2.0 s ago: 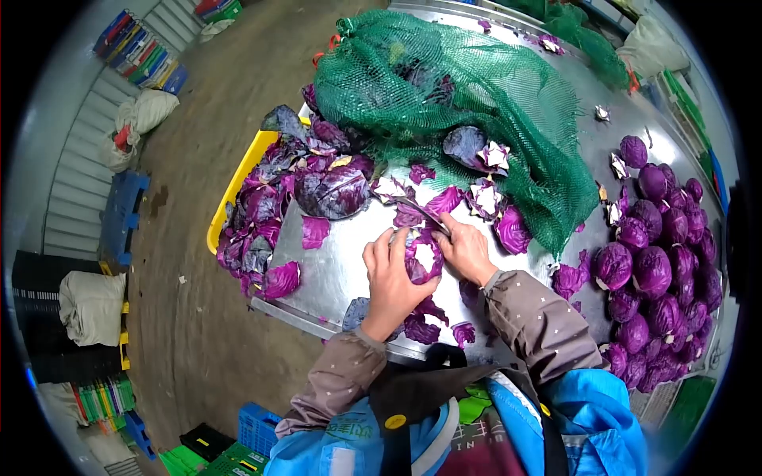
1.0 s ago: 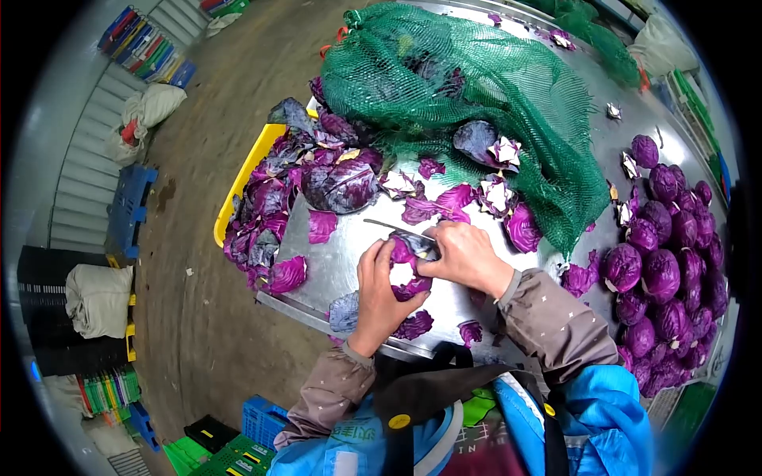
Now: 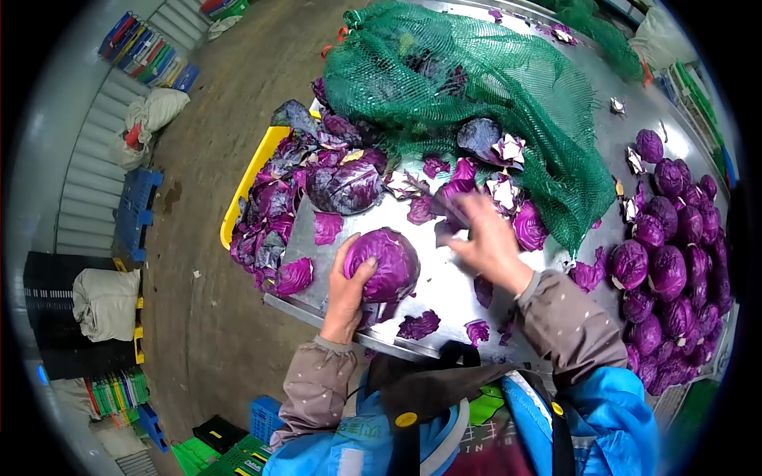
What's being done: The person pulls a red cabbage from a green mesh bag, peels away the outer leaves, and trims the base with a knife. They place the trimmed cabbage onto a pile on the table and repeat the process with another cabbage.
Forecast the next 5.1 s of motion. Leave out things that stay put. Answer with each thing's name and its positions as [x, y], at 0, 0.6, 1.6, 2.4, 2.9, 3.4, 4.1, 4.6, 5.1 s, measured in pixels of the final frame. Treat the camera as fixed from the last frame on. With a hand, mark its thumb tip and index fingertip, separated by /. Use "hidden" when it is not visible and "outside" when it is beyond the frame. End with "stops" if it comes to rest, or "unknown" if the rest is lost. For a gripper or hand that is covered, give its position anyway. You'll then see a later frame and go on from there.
curved knife with wooden handle: [443, 205] [423, 248] [451, 239] [455, 225] [428, 279] [455, 215] [450, 227] [480, 209] [494, 233]
red cabbage: [382, 265] [402, 268] [395, 250] [394, 252] [394, 245] [409, 256] [418, 277] [372, 263] [447, 254]
left hand: [376, 260]/[360, 236] [412, 283]/[376, 234] [416, 268]/[356, 233] [417, 270]/[355, 233] [386, 249]/[348, 227] [400, 264]/[376, 229] [411, 297]/[388, 231] [364, 254]/[405, 233] [425, 261]/[438, 236]
right hand: [444, 233]/[458, 200] [437, 272]/[440, 246] [436, 269]/[436, 268] [452, 251]/[458, 247] [432, 287]/[423, 265] [445, 244]/[455, 236] [453, 254]/[455, 234] [472, 244]/[478, 195] [481, 267]/[481, 215]

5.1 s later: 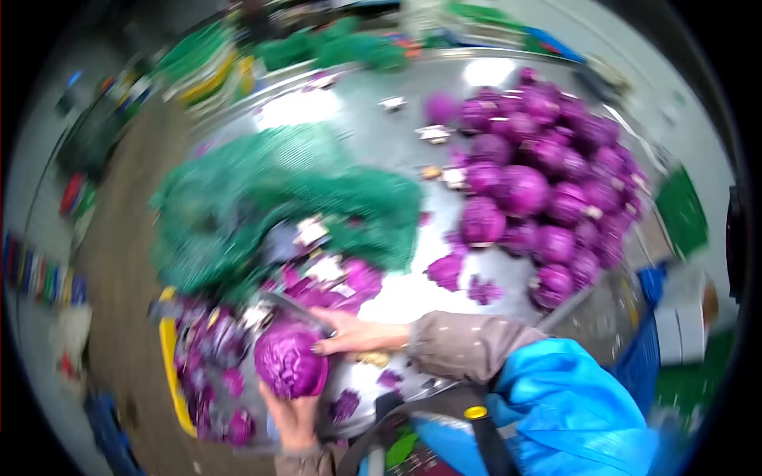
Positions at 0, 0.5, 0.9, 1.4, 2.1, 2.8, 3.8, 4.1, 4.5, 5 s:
curved knife with wooden handle: [312, 319] [577, 232] [612, 270] [621, 261] [298, 218] hidden [311, 303] [323, 328] [327, 304] [306, 329]
red cabbage: [292, 357] [554, 213] [616, 231] [625, 212] hidden hidden hidden hidden hidden hidden
red cabbage: hidden hidden hidden hidden [179, 213] [183, 214] [278, 347] [281, 338] [282, 332] [276, 382]
green mesh bag: [274, 205] [274, 205] [274, 205] [274, 205] [274, 205] [248, 217] [254, 208] stops
bunch of loose purple cabbage leaves: [327, 289] [312, 316] [314, 313] [315, 316] [218, 340] stops
left hand: [282, 371]/[284, 346] [352, 345]/[345, 317] [354, 340]/[352, 318] [361, 344]/[344, 320] [212, 280]/[206, 261] [170, 217]/[172, 220] [318, 361]/[273, 338] [319, 346]/[272, 328] [317, 338]/[275, 321] [318, 389]/[267, 376]
right hand: [315, 351]/[299, 311] [592, 222]/[562, 219] [634, 233]/[626, 238] [628, 220]/[627, 220] [311, 234]/[309, 226] [196, 193]/[213, 195] [315, 320]/[320, 312] [346, 338]/[342, 328] [345, 312]/[335, 306] [318, 344]/[321, 327]

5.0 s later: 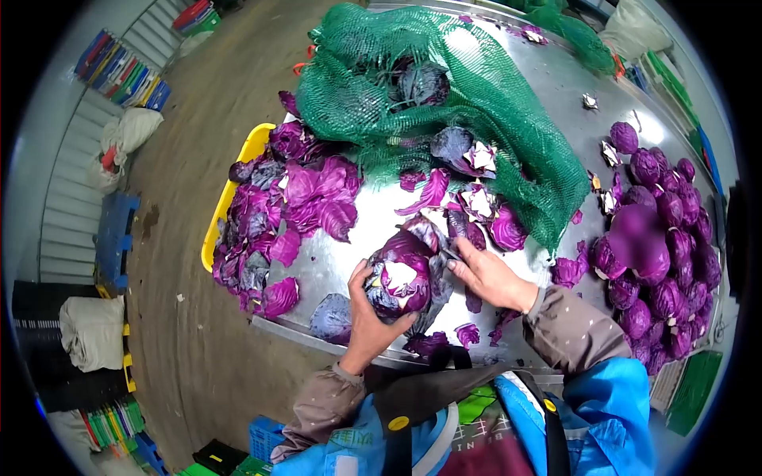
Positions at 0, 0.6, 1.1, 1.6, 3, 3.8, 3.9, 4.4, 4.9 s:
curved knife with wooden handle: [445, 244] [412, 258] [404, 244] [411, 214] [413, 232] [413, 236] [416, 230] [435, 205] [472, 210]
red cabbage: [400, 283] [392, 278] [397, 269] [396, 288] [411, 278] [417, 273] [417, 273] [421, 281] [419, 257]
left hand: [413, 309]/[370, 267] [392, 295]/[357, 257] [422, 284]/[376, 252] [412, 306]/[368, 265] [425, 299]/[384, 250] [429, 298]/[392, 244] [430, 297]/[393, 243] [423, 305]/[398, 245] [427, 274]/[392, 223]
right hand: [450, 266]/[459, 250] [432, 275]/[415, 249] [435, 264]/[410, 241] [420, 236]/[428, 228] [420, 252]/[422, 237] [438, 261]/[427, 234] [438, 254]/[427, 233] [444, 229]/[443, 212] [477, 235]/[479, 222]

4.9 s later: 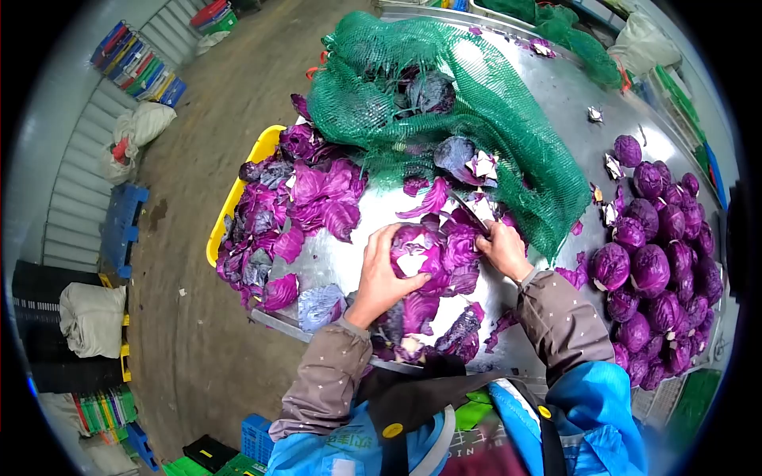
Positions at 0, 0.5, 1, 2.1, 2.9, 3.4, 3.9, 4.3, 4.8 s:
curved knife with wooden handle: [473, 217] [432, 206] [454, 239] [440, 203] [416, 209] [412, 233] [445, 212] [447, 235] [417, 230]
red cabbage: [416, 255] [425, 246] [398, 248] [396, 261] [364, 254] [378, 266] [333, 257] [347, 255] [361, 252]
left hand: [425, 275]/[393, 224] [432, 273]/[405, 220] [417, 263]/[370, 228] [405, 288]/[369, 240] [362, 276]/[336, 230] [389, 298]/[345, 237] [380, 286]/[348, 245] [400, 277]/[387, 250] [413, 281]/[401, 251]
right hand: [476, 241]/[479, 229] [441, 219]/[443, 208] [451, 261]/[454, 251] [438, 226]/[443, 219] [413, 239]/[430, 196] [416, 257]/[428, 242] [435, 257]/[436, 235] [425, 268]/[428, 254] [396, 289]/[413, 235]

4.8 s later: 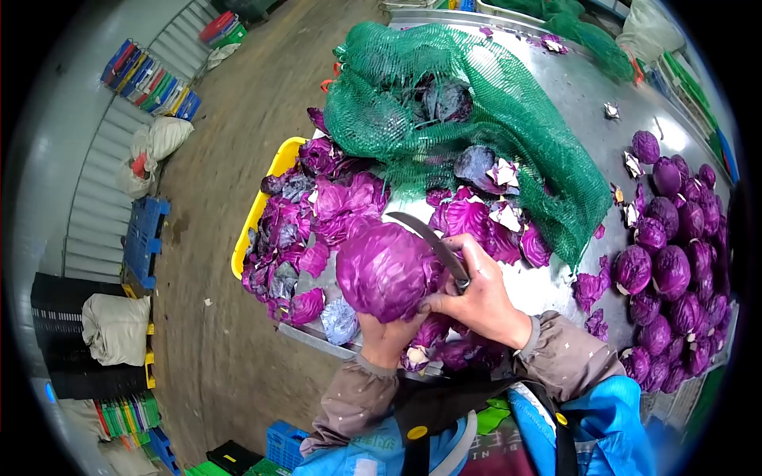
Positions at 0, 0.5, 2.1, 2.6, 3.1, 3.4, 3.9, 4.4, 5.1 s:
curved knife with wooden handle: [441, 248] [422, 284] [458, 360] [480, 226] [488, 257] [458, 237] [431, 323] [496, 239] [468, 261]
red cabbage: [386, 270] [386, 266] [402, 265] [417, 281] [394, 259] [405, 263] [416, 263] [440, 267] [457, 260]
left hand: [438, 297]/[425, 267] [441, 295]/[424, 267] [439, 292]/[428, 261] [361, 267]/[400, 248] [430, 282]/[427, 254] [440, 285]/[441, 265] [384, 272]/[404, 248] [426, 288]/[410, 244] [471, 274]/[437, 232]
right hand: [421, 307]/[436, 252] [428, 302]/[428, 255] [465, 379]/[454, 357] [460, 274]/[462, 254] [469, 317]/[466, 295] [438, 292]/[455, 242] [433, 353]/[428, 310] [464, 282]/[475, 239] [497, 276]/[495, 269]

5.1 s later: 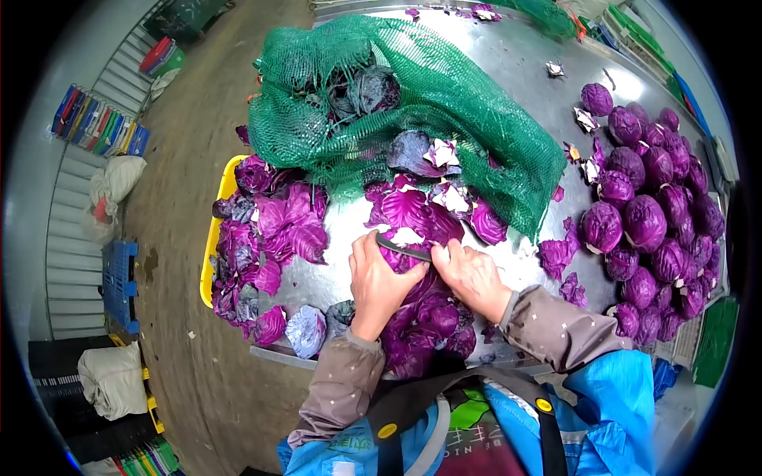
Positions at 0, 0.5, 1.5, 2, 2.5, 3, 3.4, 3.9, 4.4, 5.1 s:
curved knife with wooden handle: [414, 253] [422, 236] [416, 224] [412, 230] [421, 250] [393, 279] [447, 188] [441, 206] [375, 340] [401, 291]
red cabbage: [402, 255] [406, 265] [381, 283] [381, 282] [388, 294] [389, 291] [382, 295] [369, 277] [374, 266] [369, 263]
left hand: [420, 266]/[376, 229] [419, 283]/[374, 247] [391, 293]/[347, 260] [377, 297]/[348, 258] [385, 298]/[368, 267] [404, 314]/[370, 256] [392, 311]/[359, 260] [364, 279]/[341, 252] [368, 265]/[344, 245] [360, 266]/[339, 244]
right hand: [449, 263]/[445, 256] [446, 260]/[433, 232] [416, 260]/[416, 241] [407, 270]/[410, 233] [432, 249]/[439, 239] [419, 288]/[417, 270] [442, 232]/[448, 218] [432, 252]/[435, 244] [409, 312]/[390, 301] [406, 300]/[401, 274]

